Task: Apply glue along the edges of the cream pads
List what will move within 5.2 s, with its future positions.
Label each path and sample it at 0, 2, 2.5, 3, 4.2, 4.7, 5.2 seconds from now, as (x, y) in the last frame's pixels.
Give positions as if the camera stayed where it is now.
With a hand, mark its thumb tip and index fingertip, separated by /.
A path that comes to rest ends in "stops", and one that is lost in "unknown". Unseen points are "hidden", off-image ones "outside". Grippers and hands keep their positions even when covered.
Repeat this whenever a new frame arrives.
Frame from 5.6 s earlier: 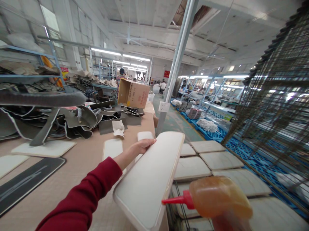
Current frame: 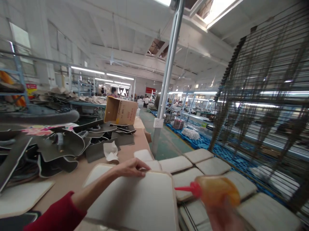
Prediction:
glue bottle with red nozzle: (215, 191) (224, 211) (225, 214) (227, 218) hidden hidden (220, 216)
cream rounded rectangular pad: (130, 198) (123, 220) (124, 218) (123, 213) (117, 206) (120, 222) (122, 227)
left hand: (145, 177)/(151, 173) (140, 188)/(147, 183) (139, 186)/(145, 184) (138, 185)/(143, 182) (133, 177)/(139, 174) (135, 182)/(140, 176) (135, 184)/(139, 177)
right hand: (225, 193)/(216, 181) (228, 219)/(220, 197) (229, 221)/(220, 207) (234, 220)/(224, 206) unknown

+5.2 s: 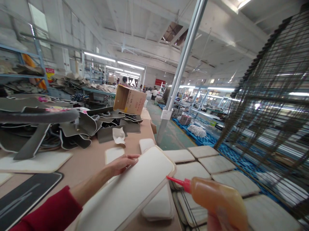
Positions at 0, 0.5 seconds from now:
right hand: (214, 202)/(226, 200) (212, 200)/(219, 188)

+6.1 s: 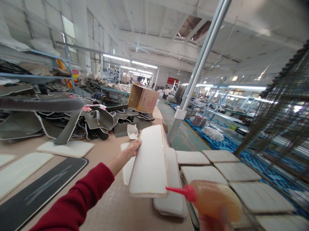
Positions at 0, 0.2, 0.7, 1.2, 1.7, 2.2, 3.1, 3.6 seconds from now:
glue bottle with red nozzle: hidden (218, 185) (207, 178) (206, 193) (222, 165) (216, 162) (202, 174) (193, 181)
cream rounded rectangular pad: (150, 161) (149, 164) (149, 168) (146, 163) (150, 169) (155, 163) (160, 162) (160, 161)
left hand: (146, 142)/(143, 143) (148, 142)/(143, 143) (149, 142)/(145, 143) (146, 140)/(142, 142) (154, 141)/(151, 141) (156, 143)/(154, 142) (160, 145)/(164, 137) (160, 146)/(163, 139)

